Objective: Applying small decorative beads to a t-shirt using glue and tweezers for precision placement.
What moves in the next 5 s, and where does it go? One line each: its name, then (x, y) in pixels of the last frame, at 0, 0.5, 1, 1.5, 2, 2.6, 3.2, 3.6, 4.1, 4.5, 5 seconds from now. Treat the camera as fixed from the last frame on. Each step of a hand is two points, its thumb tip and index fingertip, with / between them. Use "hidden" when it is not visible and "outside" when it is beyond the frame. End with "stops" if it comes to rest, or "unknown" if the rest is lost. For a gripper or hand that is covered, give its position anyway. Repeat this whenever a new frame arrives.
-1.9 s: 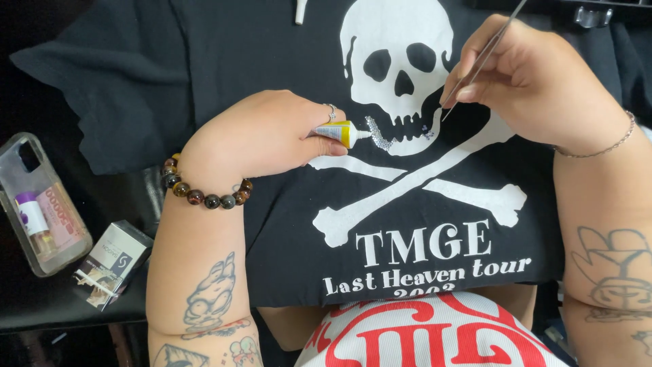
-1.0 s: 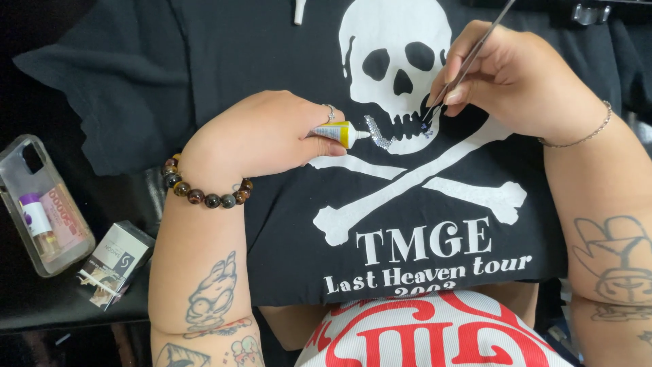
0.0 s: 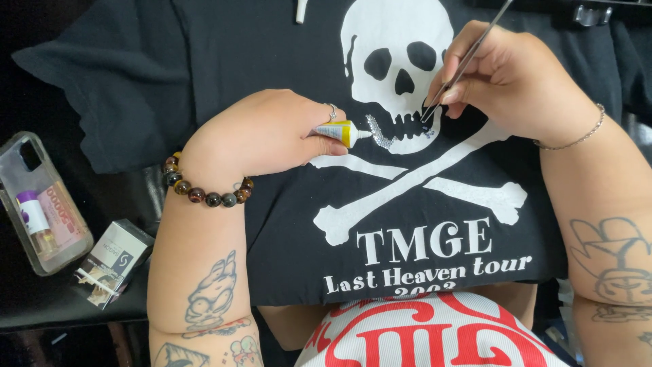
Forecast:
yellow and white glue tube: (340, 133) (340, 133) (340, 132) (364, 115) stops
metal tweezers: (468, 59) (469, 61) (468, 59) (503, 46) (513, 52) (528, 61) (526, 63) (523, 64) stops
left hand: (339, 147)/(330, 155) (340, 148)/(325, 155) (340, 148)/(327, 155) (362, 125)/(355, 118) (366, 123)/(368, 103) (361, 117)/(371, 100) (364, 122)/(375, 100) (365, 121)/(373, 100) (365, 122)/(377, 97) (365, 122)/(371, 104) (366, 123)/(370, 107)
right hand: (444, 90)/(450, 82) (448, 93)/(454, 83) (444, 87)/(454, 77) (474, 61)/(497, 40) (474, 79)/(495, 56) (467, 84)/(509, 64) stops

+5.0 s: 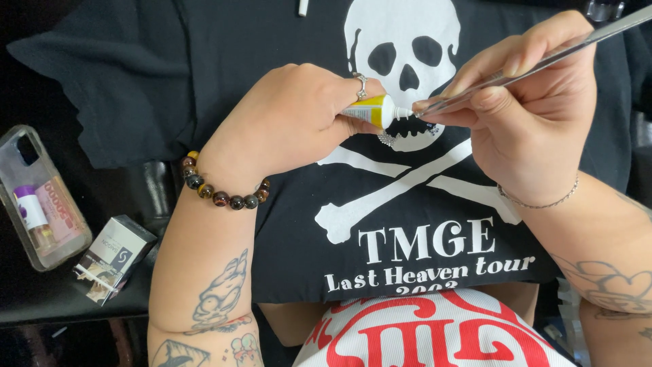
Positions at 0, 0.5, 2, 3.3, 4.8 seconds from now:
yellow and white glue tube: (373, 110) (373, 111) (347, 121) stops
metal tweezers: (532, 64) (531, 65) (441, 101) (444, 99) (444, 95)
left hand: (370, 119)/(374, 103) (368, 117)/(374, 103) (343, 132)/(338, 141) stops
right hand: (476, 79)/(520, 63) (474, 79)/(522, 63) (437, 115)/(424, 132) (438, 117)/(423, 132) (436, 112)/(423, 125)

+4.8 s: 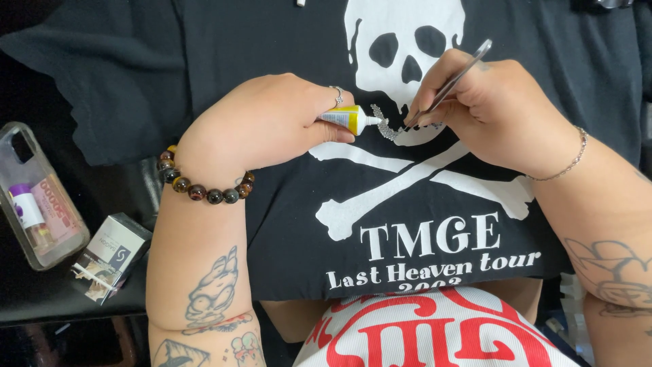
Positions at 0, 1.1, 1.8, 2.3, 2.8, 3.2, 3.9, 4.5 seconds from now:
metal tweezers: (448, 87) (479, 52) (473, 56) (477, 57) (477, 50) (481, 59) stops
right hand: (439, 104)/(426, 118) (459, 83)/(467, 65) (455, 88)/(458, 75) (463, 83)/(467, 72) (462, 73)/(471, 56) (463, 82)/(468, 77) (461, 84)/(467, 79) (456, 79)/(469, 68)

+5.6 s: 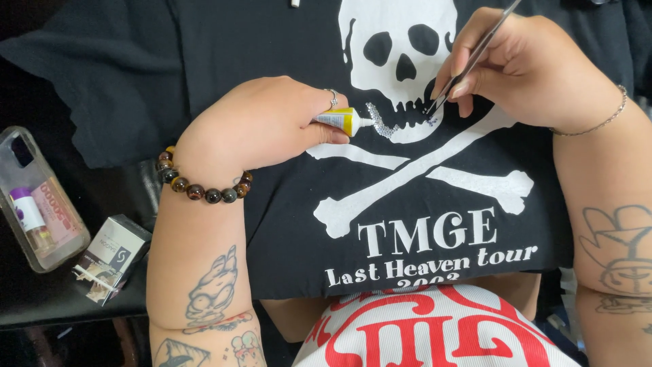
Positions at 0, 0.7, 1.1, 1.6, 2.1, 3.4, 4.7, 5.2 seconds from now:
right hand: (456, 78)/(463, 73) (452, 82)/(458, 73) (458, 83)/(463, 80) (451, 85)/(457, 83) (449, 83)/(457, 84) (457, 86)/(457, 85) (448, 88)/(456, 87) (454, 82)/(464, 75)

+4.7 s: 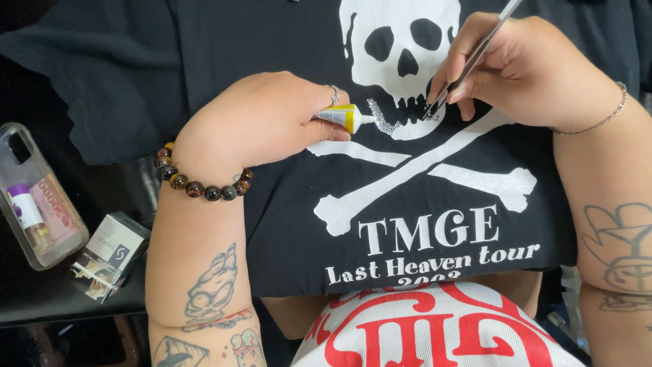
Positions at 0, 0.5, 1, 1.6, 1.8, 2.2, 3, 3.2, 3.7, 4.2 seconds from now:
yellow and white glue tube: (343, 117) (344, 118) (343, 118) (343, 118) (344, 118) (344, 117) (343, 118) (343, 118) (344, 118) (358, 109)
metal tweezers: (473, 58) (475, 56) (469, 56) (467, 57) (468, 57) (468, 55) (470, 58) (473, 59) (470, 59) (502, 49)
left hand: (343, 131)/(327, 141) (340, 130)/(332, 139) (339, 129)/(333, 138) (340, 130)/(330, 139) (341, 131)/(330, 139) (341, 130)/(331, 139) (341, 131)/(329, 140) (341, 130)/(327, 140) (339, 130)/(331, 137) (352, 120)/(348, 123)
right hand: (450, 84)/(458, 82) (456, 78)/(467, 71) (450, 78)/(458, 71) (450, 78)/(458, 73) (449, 78)/(458, 71) (445, 77)/(457, 65) (450, 79)/(459, 68) (456, 80)/(466, 71) (453, 79)/(461, 70) (476, 57)/(508, 50)

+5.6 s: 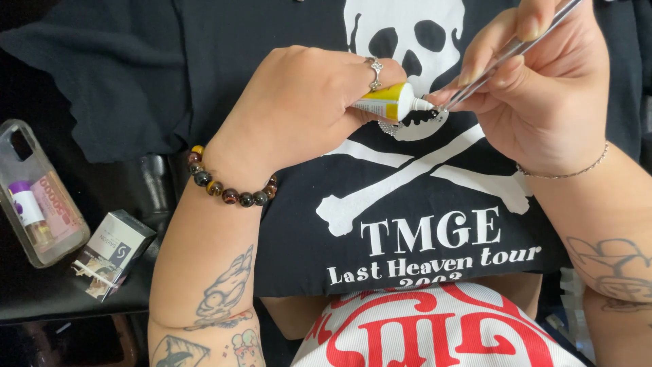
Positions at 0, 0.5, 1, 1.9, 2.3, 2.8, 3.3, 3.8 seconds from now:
metal tweezers: (510, 54) (509, 55) (508, 58) (500, 58) (494, 58) (492, 57) stops
left hand: (360, 97)/(389, 83) (369, 107)/(391, 85) (369, 108)/(385, 86) (373, 112)/(390, 89) (372, 114)/(393, 95) (371, 115)/(386, 106) (375, 117)/(385, 113) (374, 118)/(377, 121)
right hand: (492, 61)/(527, 39) (482, 64)/(523, 43) (484, 68)/(521, 46) (476, 65)/(514, 45) (476, 60)/(509, 41) (474, 63)/(506, 41) stops

